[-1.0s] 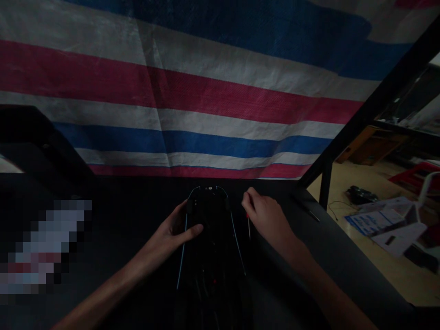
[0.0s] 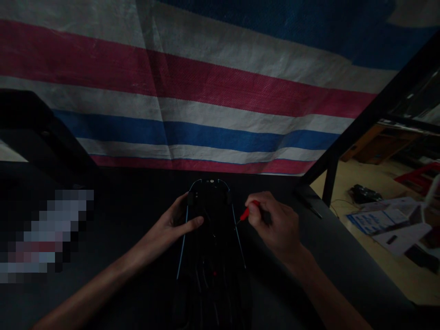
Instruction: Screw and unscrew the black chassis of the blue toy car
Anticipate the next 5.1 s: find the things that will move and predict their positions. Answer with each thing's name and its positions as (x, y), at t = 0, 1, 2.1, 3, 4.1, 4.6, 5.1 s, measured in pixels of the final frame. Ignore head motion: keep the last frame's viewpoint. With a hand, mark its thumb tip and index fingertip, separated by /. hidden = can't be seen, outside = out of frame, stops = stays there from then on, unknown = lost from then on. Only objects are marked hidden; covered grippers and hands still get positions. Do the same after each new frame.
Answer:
right hand: (253, 201)/(245, 207) (240, 209)/(238, 211) (244, 209)/(232, 197) (244, 207)/(237, 197) (245, 208)/(236, 200) stops

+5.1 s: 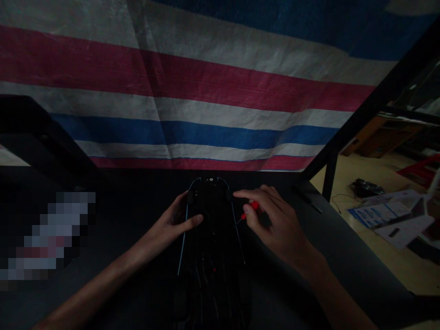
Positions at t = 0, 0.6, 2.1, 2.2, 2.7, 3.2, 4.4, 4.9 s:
small red-handled screwdriver: (246, 213) (249, 209) (252, 210) (252, 209) (248, 212) (248, 212) (254, 199) (240, 207)
left hand: (205, 211)/(198, 192) (204, 212)/(198, 192) (204, 211)/(197, 192) (204, 211)/(198, 192) (204, 212)/(198, 192) (204, 211)/(196, 193) (230, 232)/(236, 231) (231, 231)/(232, 231)
right hand: (244, 205)/(233, 198) (241, 206)/(235, 207) (243, 205)/(236, 203) (244, 205)/(235, 200) (244, 206)/(232, 200) (244, 206)/(233, 202) (246, 194)/(250, 208) (233, 208)/(236, 221)

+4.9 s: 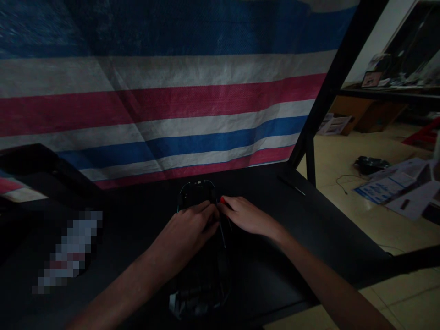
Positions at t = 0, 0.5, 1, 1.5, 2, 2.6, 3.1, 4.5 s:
small red-handled screwdriver: (223, 203) (223, 201) (227, 198) (226, 199) (223, 203) (222, 204) (223, 203) (173, 215)
left hand: (215, 223)/(216, 223) (213, 214)/(211, 220) (211, 217)/(222, 213) (211, 224)/(217, 221) (215, 221)/(216, 223) (210, 219)/(209, 226) (210, 221)/(215, 219) (180, 212)/(184, 198)
right hand: (216, 204)/(220, 215) (216, 202)/(223, 214) (221, 198)/(228, 209) (218, 200)/(227, 211) (216, 204)/(221, 217) (217, 205)/(220, 217) (217, 206)/(223, 217) (166, 208)/(174, 221)

